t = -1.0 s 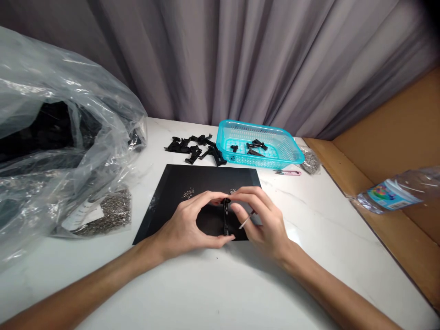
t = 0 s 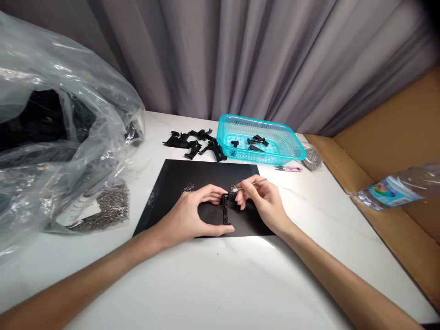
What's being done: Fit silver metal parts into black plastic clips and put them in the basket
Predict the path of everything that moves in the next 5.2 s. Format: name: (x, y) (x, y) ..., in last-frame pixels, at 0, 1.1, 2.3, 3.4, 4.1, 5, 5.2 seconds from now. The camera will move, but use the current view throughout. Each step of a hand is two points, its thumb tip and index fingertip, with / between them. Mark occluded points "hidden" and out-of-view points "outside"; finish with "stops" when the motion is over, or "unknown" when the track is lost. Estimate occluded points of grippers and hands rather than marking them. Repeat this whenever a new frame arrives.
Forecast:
black plastic clip: (225, 209) (224, 211) (222, 219) (227, 210) stops
thin metal tool: (252, 183) (249, 187) (236, 189) (234, 199) (233, 212) (236, 193) (236, 192)
left hand: (232, 231)/(229, 198) (230, 227)/(233, 204) (225, 207)/(230, 210) (237, 230)/(231, 195) (236, 230)/(232, 199) stops
right hand: (245, 182)/(240, 190) (244, 188)/(239, 196) (230, 202)/(229, 205) (234, 196)/(228, 197) (233, 202)/(228, 210) (227, 196)/(231, 194) (226, 197)/(232, 195)

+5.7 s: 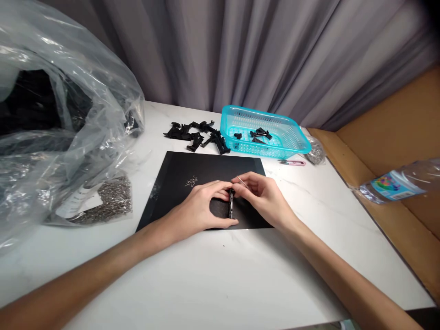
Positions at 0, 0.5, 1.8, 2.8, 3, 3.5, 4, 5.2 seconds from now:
black plastic clip: (231, 204) (231, 203) (231, 203) (168, 136) (172, 141) (176, 146) (181, 145) (204, 170)
thin metal tool: (243, 182) (264, 175) (255, 180) (217, 202) (201, 200) (200, 188) (198, 183) (228, 198)
left hand: (238, 224)/(236, 191) (237, 225)/(235, 190) (237, 223)/(237, 188) (185, 145)/(168, 126) (188, 150)/(169, 131) (193, 155)/(175, 136) (199, 160)/(183, 141) (211, 184)/(203, 158)
right hand: (232, 185)/(234, 187) (263, 170)/(250, 184) (252, 178)/(244, 185) (216, 200)/(206, 186) (197, 202)/(193, 177) (200, 185)/(189, 180) (201, 186)/(191, 178) (224, 187)/(217, 192)

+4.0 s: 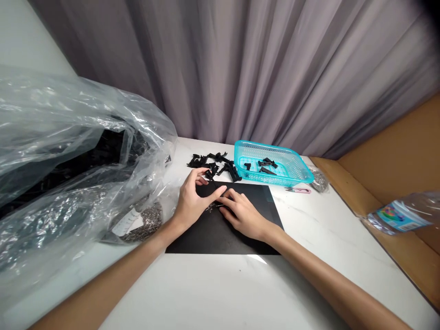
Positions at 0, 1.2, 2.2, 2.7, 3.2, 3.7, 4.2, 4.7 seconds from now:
black plastic clip: (209, 175) (225, 195) (238, 212) (239, 211) (238, 212) (240, 217) stops
thin metal tool: (219, 206) (247, 221) (268, 216) (268, 227) (258, 223) hidden hidden hidden
left hand: (222, 187)/(210, 171) (231, 207)/(225, 185) (247, 228)/(244, 194) (243, 223)/(246, 192) (239, 223)/(245, 196) (240, 227)/(249, 202) (239, 224)/(249, 207) (240, 225)/(245, 200)
right hand: (222, 209)/(213, 201) (243, 211)/(237, 215) (252, 215)/(250, 214) (249, 220)/(250, 223) (245, 225)/(244, 230) (246, 235)/(246, 238) (243, 232)/(247, 236) (244, 230)/(247, 231)

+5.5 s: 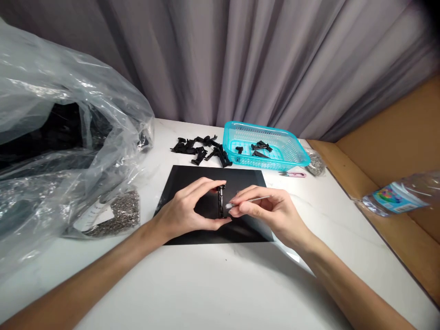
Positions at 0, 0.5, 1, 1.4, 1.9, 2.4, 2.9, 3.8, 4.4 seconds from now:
black plastic clip: (221, 202) (219, 201) (216, 206) (215, 207) (221, 206) (230, 207) (235, 207) (239, 199) (238, 202)
thin metal tool: (253, 200) (251, 204) (245, 210) (244, 211) (246, 209) (241, 190) (246, 202) hidden hidden
left hand: (225, 215)/(227, 185) (225, 214)/(224, 185) (223, 215)/(224, 190) (222, 215)/(223, 192) (224, 216)/(228, 191) (226, 220)/(232, 190) (231, 233)/(234, 188) (225, 219)/(226, 213) (224, 226)/(222, 221)
right hand: (240, 207)/(236, 206) (234, 212)/(232, 213) (230, 217)/(226, 219) (229, 218)/(225, 222) (230, 216)/(228, 219) (235, 196)/(230, 207) (230, 209)/(233, 212) (232, 207)/(236, 209) (236, 200)/(226, 190)

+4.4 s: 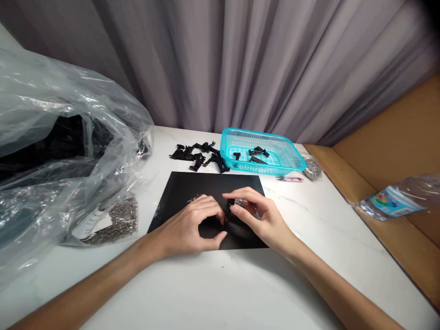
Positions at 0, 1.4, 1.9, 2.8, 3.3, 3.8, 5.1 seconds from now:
black plastic clip: (229, 211) (229, 198) (250, 159) stops
thin metal tool: hidden hidden hidden hidden (222, 220) (225, 232) (235, 224)
black plastic clip: hidden hidden hidden (192, 165) (192, 168) (187, 175) (209, 192)
left hand: (221, 233)/(220, 228) (208, 192)/(215, 200) (194, 179)/(200, 169) (193, 179)/(196, 175) (194, 181)/(195, 180) (186, 177)/(191, 173) (221, 201)/(212, 189)
right hand: (233, 207)/(224, 197) (239, 196)/(235, 195) (278, 158)/(283, 151) (204, 214)/(202, 196) (214, 214)/(212, 205) (220, 211)/(213, 214) (228, 205)/(222, 205)

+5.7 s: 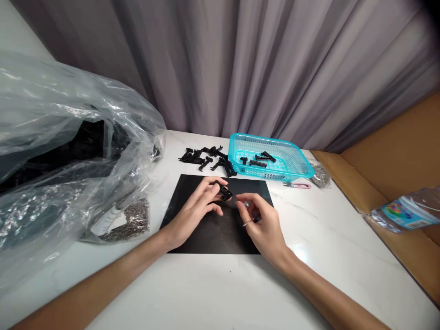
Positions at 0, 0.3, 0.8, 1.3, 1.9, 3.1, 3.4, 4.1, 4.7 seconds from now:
thin metal tool: (248, 222) (252, 220) (256, 221) (251, 218) (251, 210) (250, 203) hidden hidden hidden
black plastic clip: (224, 192) (226, 196) (225, 200) (226, 204) (225, 202) (227, 203) (226, 205) (226, 206) (225, 201)
left hand: (217, 185)/(226, 185) (231, 209)/(226, 205) (232, 216)/(227, 184) (231, 218)/(231, 189) (229, 216)/(229, 187) (230, 218)/(230, 186) (227, 219)/(229, 186) (226, 219)/(230, 189) (225, 214)/(230, 184)
right hand: (241, 203)/(237, 202) (241, 203)/(240, 201) (240, 206)/(232, 202) (236, 208)/(227, 204) (235, 207)/(233, 207) (238, 206)/(239, 207) (238, 203)/(240, 208) (237, 211)/(240, 214) (237, 213)/(236, 216)

